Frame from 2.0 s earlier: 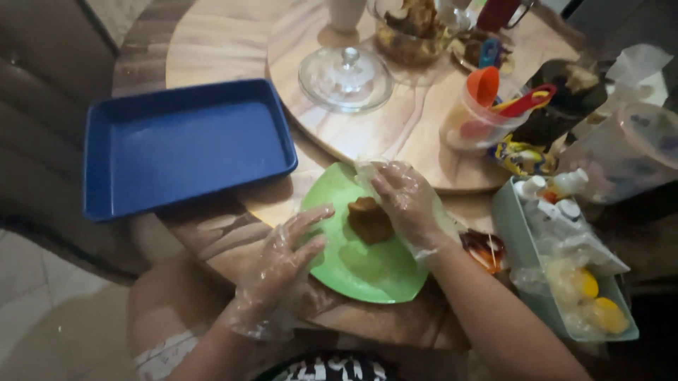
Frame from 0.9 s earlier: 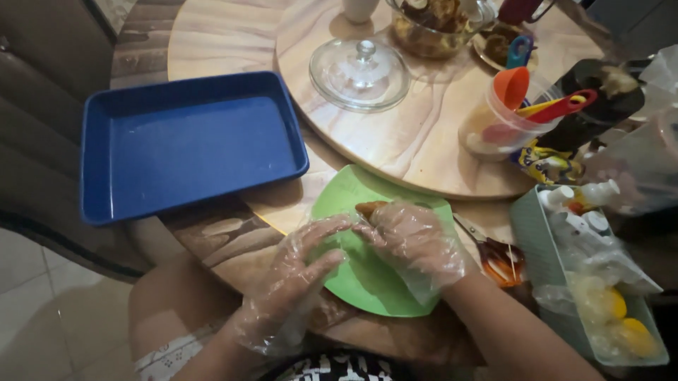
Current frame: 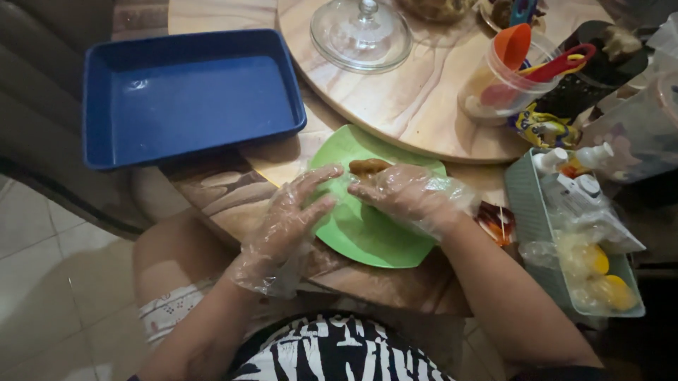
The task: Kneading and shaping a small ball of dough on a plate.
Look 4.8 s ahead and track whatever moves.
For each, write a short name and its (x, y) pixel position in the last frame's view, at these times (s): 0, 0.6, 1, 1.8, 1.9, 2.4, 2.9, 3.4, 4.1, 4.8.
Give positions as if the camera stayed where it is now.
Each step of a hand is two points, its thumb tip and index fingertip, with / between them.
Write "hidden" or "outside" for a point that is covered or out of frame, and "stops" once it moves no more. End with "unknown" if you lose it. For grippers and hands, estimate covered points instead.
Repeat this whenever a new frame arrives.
left hand: (341, 197)/(343, 170) (336, 196)/(339, 167) (335, 188)/(334, 165) (332, 193)/(333, 159) (334, 192)/(334, 159) (329, 192)/(327, 159) (332, 194)/(332, 160) (329, 187)/(330, 157) (332, 200)/(336, 165) (331, 198)/(335, 169)
right hand: (340, 181)/(353, 192) (335, 186)/(353, 183) (327, 187)/(355, 188) (324, 173)/(356, 186) (322, 173)/(355, 185) (357, 177)/(374, 182) (362, 167)/(359, 150) (357, 161)/(338, 151) (329, 159)/(343, 170) (326, 166)/(349, 191)

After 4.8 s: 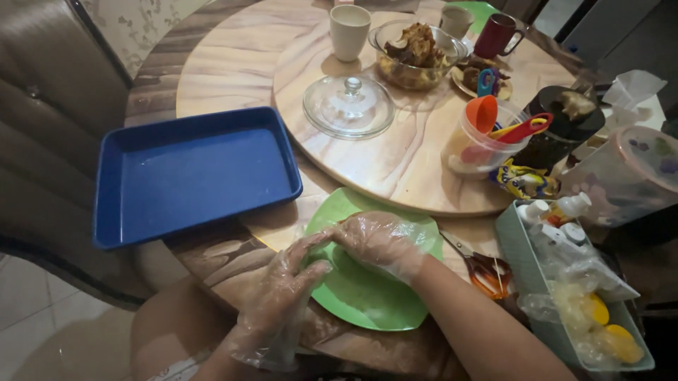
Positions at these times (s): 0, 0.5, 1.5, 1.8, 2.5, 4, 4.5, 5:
left hand: (328, 265)/(331, 234) (330, 265)/(339, 237) (334, 267)/(343, 240) (331, 264)/(341, 241) (327, 262)/(303, 212) (318, 266)/(314, 228) (318, 264)/(313, 225) (316, 267)/(313, 232)
right hand: (322, 230)/(347, 251) (325, 232)/(345, 244) (326, 234)/(348, 249) (322, 234)/(337, 252) (321, 237)/(315, 246) (355, 219)/(363, 225) (361, 221)/(371, 235) (340, 215)/(372, 227)

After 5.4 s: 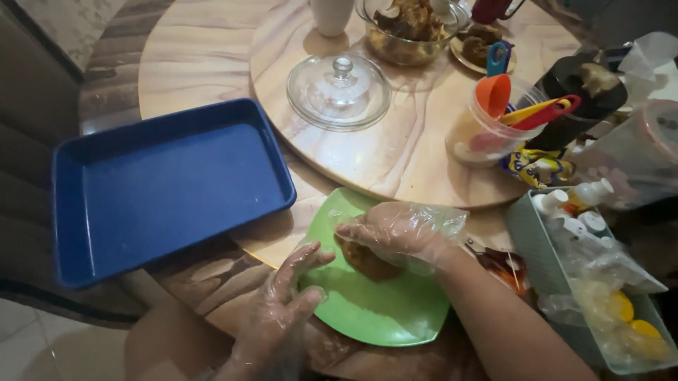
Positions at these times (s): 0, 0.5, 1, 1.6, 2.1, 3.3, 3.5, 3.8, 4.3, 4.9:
right hand: (336, 228)/(376, 255) (330, 233)/(365, 261) (328, 245)/(376, 279) (330, 245)/(355, 254) (331, 248)/(351, 250) (333, 248)/(355, 254) (333, 249)/(355, 254) (329, 247)/(356, 257) (329, 248)/(349, 251) (334, 251)/(346, 247)

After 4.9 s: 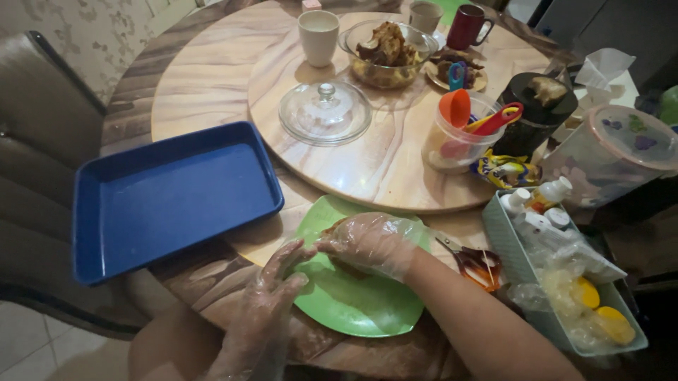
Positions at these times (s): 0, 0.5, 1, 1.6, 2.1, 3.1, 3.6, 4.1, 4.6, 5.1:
brown dough ball: (349, 250) (350, 247) (350, 249) (346, 248) (347, 248) (343, 244) (338, 239) (338, 244) (355, 230) (329, 255)
right hand: (319, 250)/(333, 248) (314, 245)/(330, 247) (314, 246)/(339, 256) (313, 245)/(331, 247) (312, 246)/(334, 252) (331, 269)/(330, 224) (329, 258)/(335, 235) (328, 252)/(341, 251) (348, 238)/(351, 234) (338, 263)/(343, 251)

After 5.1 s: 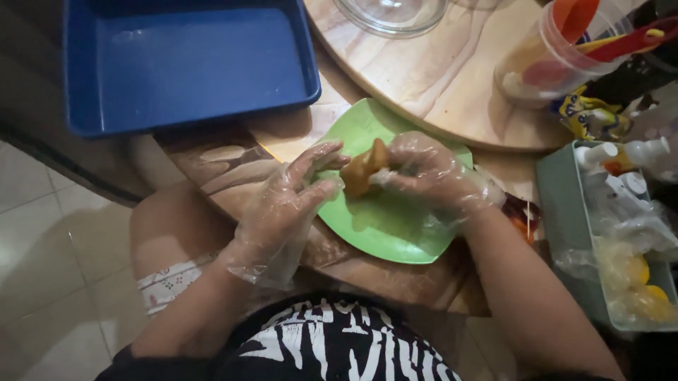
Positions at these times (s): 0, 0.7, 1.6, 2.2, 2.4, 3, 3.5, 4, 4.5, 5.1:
brown dough ball: (366, 169) (368, 180) (368, 180) (368, 180) (368, 180) (377, 175) (380, 173) (383, 182) (384, 172) (387, 169)
left hand: (344, 186)/(344, 142) (336, 184)/(333, 141) (171, 189)/(166, 160) (450, 201)/(462, 181) (475, 245)/(477, 241) (420, 196)/(419, 138) (406, 171)/(391, 177) (408, 184)/(392, 181) (420, 142)/(410, 144) (402, 167)/(403, 163)
right hand: (373, 181)/(381, 168) (426, 116)/(387, 140) (472, 119)/(406, 128) (532, 139)/(516, 65) (531, 151)/(548, 65) (576, 109)/(570, 59) (552, 104)/(541, 55) (483, 110)/(469, 68) (491, 107)/(470, 68) (510, 108)/(480, 66)

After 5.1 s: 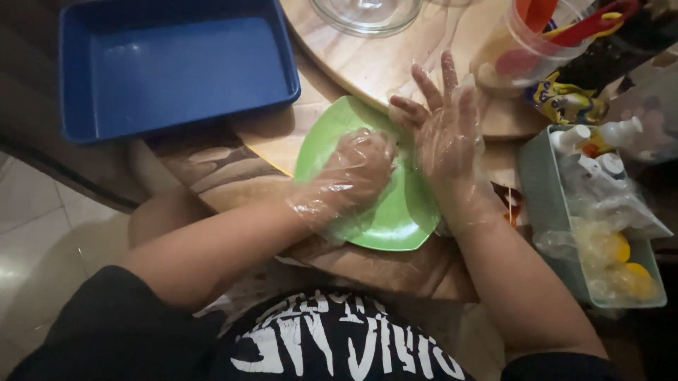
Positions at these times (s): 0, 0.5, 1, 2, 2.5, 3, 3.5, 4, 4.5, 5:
brown dough ball: (369, 161) (360, 160) (346, 168) (354, 163) (374, 148) (368, 144) (371, 155) (368, 157) (366, 147) (379, 138)
left hand: (384, 159)/(386, 155) (403, 165)/(376, 170) (262, 119)/(292, 70) (311, 141)/(316, 143) (327, 130)/(327, 132) (326, 134)/(324, 139) (320, 129)/(321, 130) (322, 126)/(321, 129) (322, 124)/(324, 127) (327, 130)/(327, 128)
right hand: (471, 90)/(448, 56) (477, 88)/(447, 52) (369, 170)/(344, 107) (342, 169)/(352, 172) (354, 132)/(359, 151) (340, 142)/(356, 149) (333, 147)/(330, 101) (344, 171)/(360, 155) (345, 161)/(349, 140) (354, 145)/(361, 137)

